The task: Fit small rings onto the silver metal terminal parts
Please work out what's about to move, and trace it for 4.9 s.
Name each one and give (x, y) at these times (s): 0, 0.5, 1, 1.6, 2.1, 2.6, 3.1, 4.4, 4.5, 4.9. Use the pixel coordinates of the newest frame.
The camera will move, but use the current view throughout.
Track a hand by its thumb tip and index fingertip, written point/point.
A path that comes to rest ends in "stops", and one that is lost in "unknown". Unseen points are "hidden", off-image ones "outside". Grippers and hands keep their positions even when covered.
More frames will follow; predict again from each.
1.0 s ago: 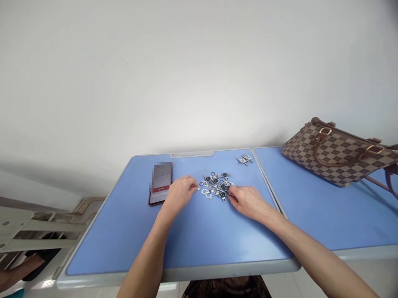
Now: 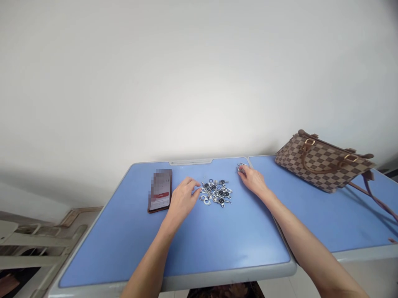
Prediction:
silver metal terminal: hidden hidden (222, 209) (238, 201) (235, 189) (226, 198) (224, 200) (223, 202) stops
left hand: (200, 188)/(201, 189) (206, 199)/(212, 196) (216, 220)/(218, 211) (218, 216)/(222, 212) (219, 218)/(224, 213) (219, 215)/(222, 214) (218, 216)/(223, 212) stops
right hand: (240, 173)/(239, 169) (227, 211)/(223, 207) (225, 216)/(219, 210) (234, 189)/(231, 195) (233, 188)/(232, 185) (227, 198)/(226, 200) (229, 201)/(226, 204) (227, 204)/(222, 198) (227, 204)/(222, 207) (225, 208)/(219, 204)

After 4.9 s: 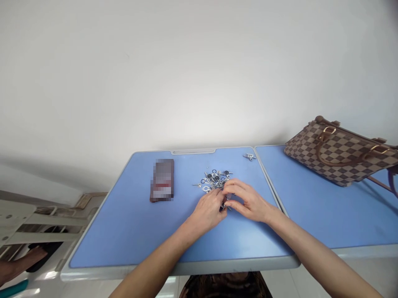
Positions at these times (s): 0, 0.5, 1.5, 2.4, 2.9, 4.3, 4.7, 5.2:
right hand: (228, 201)/(221, 197) (229, 199)/(219, 192) (232, 196)/(221, 186) (232, 194)/(224, 189) (230, 197)/(219, 185) (237, 192)/(231, 191) (229, 201)/(231, 206) (234, 200)/(230, 204)

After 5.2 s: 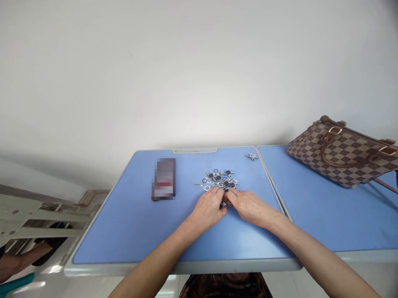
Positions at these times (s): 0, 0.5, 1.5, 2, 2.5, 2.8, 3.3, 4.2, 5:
silver metal terminal: hidden (228, 192) (231, 188) (224, 192) (219, 192) stops
right hand: (235, 200)/(231, 204) (237, 197)/(233, 200) (233, 187)/(234, 185) (232, 190)/(228, 190) (230, 194)/(217, 192) (225, 194)/(218, 192) (224, 193)/(217, 184) (225, 193)/(216, 182) (226, 195)/(222, 182)

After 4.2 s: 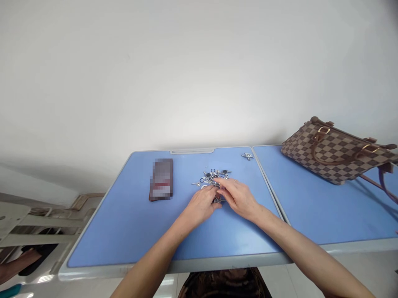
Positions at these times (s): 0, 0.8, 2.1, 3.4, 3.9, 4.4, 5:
left hand: (220, 203)/(221, 200) (219, 204)/(220, 199) (220, 204)/(221, 199) (220, 204)/(219, 201) (220, 205)/(219, 202) (221, 203)/(219, 200) (201, 195)/(202, 193)
right hand: (222, 191)/(214, 181) (223, 193)/(219, 181) (224, 193)/(216, 185) (234, 191)/(228, 194) (235, 192)/(234, 196) (227, 202)/(228, 202) (227, 200)/(229, 203)

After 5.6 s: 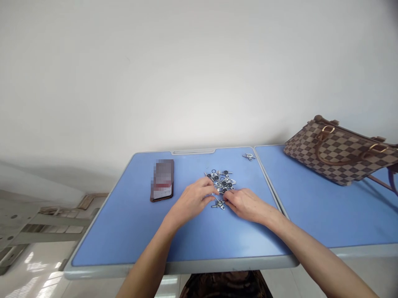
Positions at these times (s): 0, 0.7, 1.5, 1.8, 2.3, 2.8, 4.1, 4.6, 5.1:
left hand: (212, 195)/(219, 196) (222, 203)/(220, 204) (208, 191)/(209, 196) (205, 189)/(206, 196) (204, 191)/(204, 197) (210, 199)/(215, 203) (208, 198)/(211, 204) (205, 188)/(203, 194) (204, 184)/(203, 190)
right hand: (227, 200)/(230, 203) (227, 200)/(230, 203) (229, 199)/(231, 202) (229, 199)/(231, 202) (229, 199)/(232, 203) (231, 198)/(233, 201) (226, 197)/(230, 200) (201, 238)/(191, 233) (209, 208)/(201, 202)

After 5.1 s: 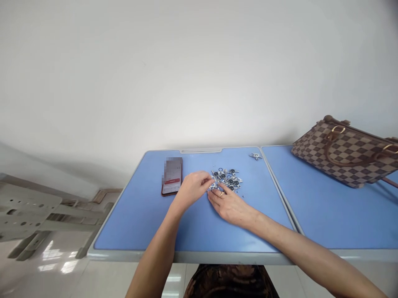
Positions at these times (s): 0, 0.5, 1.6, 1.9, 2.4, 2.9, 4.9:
left hand: (212, 180)/(211, 186) (204, 174)/(204, 178) (204, 179)/(209, 177) (205, 179)/(217, 172) (198, 174)/(207, 168) (199, 173)/(206, 168) (231, 236)/(223, 244)
right hand: (216, 204)/(208, 198) (251, 172)/(239, 168) (250, 170)/(239, 167) (240, 174)/(229, 169) (245, 169)/(235, 165) stops

